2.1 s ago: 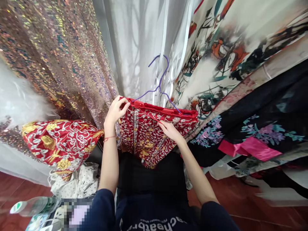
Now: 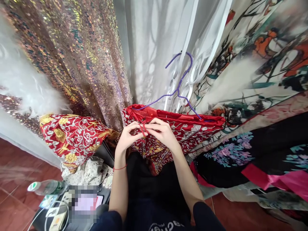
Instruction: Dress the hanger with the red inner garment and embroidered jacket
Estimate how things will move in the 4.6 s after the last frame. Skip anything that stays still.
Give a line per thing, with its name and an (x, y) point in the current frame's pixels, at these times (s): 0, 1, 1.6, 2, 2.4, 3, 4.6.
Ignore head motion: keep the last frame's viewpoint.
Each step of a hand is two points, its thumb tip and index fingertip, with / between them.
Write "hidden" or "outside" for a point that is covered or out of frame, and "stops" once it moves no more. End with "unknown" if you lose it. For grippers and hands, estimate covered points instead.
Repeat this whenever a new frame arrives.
red inner garment with silver embroidery: (168, 133) (163, 135) (163, 136) (162, 135) (165, 134) (164, 133) (166, 141)
red and gold embroidered jacket: (72, 137) (72, 137) (72, 137) (72, 137) (72, 137) (72, 137) (95, 115)
left hand: (148, 135)/(145, 132) (131, 114)/(132, 114) (126, 116)/(128, 115) (126, 115)/(126, 110) (134, 110)/(136, 108) (134, 110)/(135, 107) (78, 76)/(76, 73)
right hand: (147, 129)/(141, 127) (162, 116)/(158, 116) (169, 119)/(166, 118) (171, 123)/(170, 121) (199, 120)/(200, 117) (198, 115)/(197, 114) (125, 124)/(131, 130)

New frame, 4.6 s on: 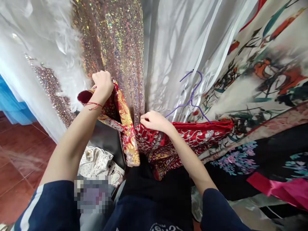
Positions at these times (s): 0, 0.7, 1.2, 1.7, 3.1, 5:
red and gold embroidered jacket: (116, 112) (126, 110) (130, 109) (126, 116) (145, 106) (150, 130)
left hand: (111, 81)/(108, 78) (123, 81)/(121, 78) (129, 79)/(125, 78) (125, 87)/(123, 85) (145, 107)/(134, 108) (156, 105)/(156, 108)
right hand: (143, 120)/(146, 125) (138, 109)/(139, 103) unknown

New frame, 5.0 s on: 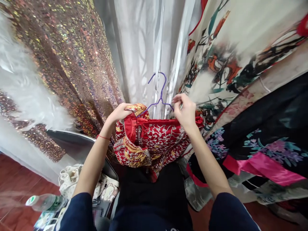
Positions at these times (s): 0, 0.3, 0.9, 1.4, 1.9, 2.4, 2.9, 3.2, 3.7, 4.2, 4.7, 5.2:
red inner garment with silver embroidery: (161, 138) (161, 138) (161, 138) (161, 138) (161, 138) (161, 138) (161, 138) (161, 138) (161, 138) (161, 138) (159, 138) (160, 158)
red and gold embroidered jacket: (130, 138) (130, 141) (135, 139) (140, 134) (137, 128) (136, 125) (133, 121) (135, 119) (135, 118) (147, 118) (145, 125) (147, 125)
left hand: (132, 111)/(133, 114) (146, 107)/(145, 111) (162, 101)/(160, 107) (153, 112)/(149, 103) (152, 143)/(138, 137) (121, 128)/(118, 120) (122, 111)/(118, 109) (113, 110)/(114, 105) (119, 111)/(115, 115) (144, 114)/(141, 113) (190, 131)/(189, 131) (175, 129)/(171, 122)
right hand: (176, 103)/(171, 102) (162, 112)/(168, 110) (163, 118)/(170, 117) (191, 99)/(189, 104) (180, 109)/(187, 118) (171, 117)/(174, 118) (187, 116)/(190, 121) (188, 118)/(193, 124) (195, 119)/(194, 121) (199, 130)/(198, 130) (203, 139)/(206, 136) (209, 136)/(216, 136)

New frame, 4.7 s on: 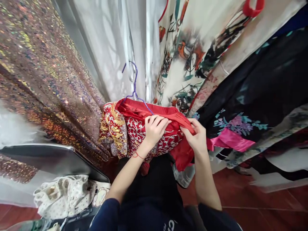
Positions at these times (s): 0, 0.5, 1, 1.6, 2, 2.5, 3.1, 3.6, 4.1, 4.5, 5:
red inner garment with silver embroidery: (142, 133) (140, 154) stops
red and gold embroidered jacket: (125, 122) (126, 122) (127, 121) (136, 122) (137, 124) (140, 127) (140, 126) (136, 128) (140, 129) (140, 130) (141, 127)
left hand: (169, 121)/(168, 121) (156, 121)/(151, 115) (161, 119)/(159, 111) (151, 128)/(152, 125) (151, 133)/(150, 129) (140, 122)/(140, 126) (135, 131)/(135, 134) (133, 136)/(132, 136) (125, 138)/(124, 143) (139, 140)/(137, 144) (144, 136)/(144, 133)
right hand: (181, 126)/(183, 124) (184, 123)/(190, 122) (170, 124)/(167, 123) (171, 116)/(170, 115) (163, 114)/(165, 120) (169, 116)/(173, 124) (180, 122)/(179, 126) (175, 122)/(179, 120) (150, 124)/(154, 119) (140, 118)/(139, 120) (142, 124)/(140, 123)

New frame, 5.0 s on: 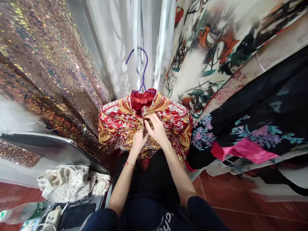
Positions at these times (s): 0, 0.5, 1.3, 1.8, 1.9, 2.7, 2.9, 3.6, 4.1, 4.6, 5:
left hand: (147, 134)/(146, 131) (132, 147)/(133, 148) (141, 159)/(140, 153) (142, 160)/(142, 155) (143, 161)/(142, 155) (143, 160)/(142, 155) (143, 159)/(143, 154) (143, 159)/(142, 153) (141, 156)/(139, 152) (139, 159)/(139, 156) (140, 162)/(139, 157)
right hand: (146, 123)/(143, 122) (147, 150)/(147, 149) (144, 162)/(146, 160) (144, 161)/(146, 160) (144, 162)/(146, 160) (145, 162)/(146, 159) (144, 162)/(146, 158) (144, 160)/(146, 156) (142, 158)/(143, 158) (137, 162)/(136, 164) (139, 162)/(142, 166)

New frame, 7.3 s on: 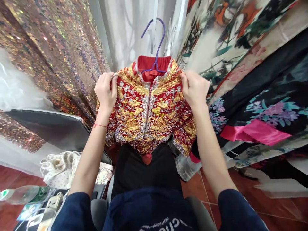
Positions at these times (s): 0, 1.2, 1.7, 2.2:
red and gold embroidered jacket: (149, 107) (150, 112) (152, 113) (152, 111)
left hand: (117, 78)/(118, 81) (122, 92)/(119, 97) (131, 106)/(120, 96) (143, 135)/(143, 139)
right hand: (181, 76)/(180, 83) (156, 100)/(155, 105) (153, 116)/(151, 122) unknown

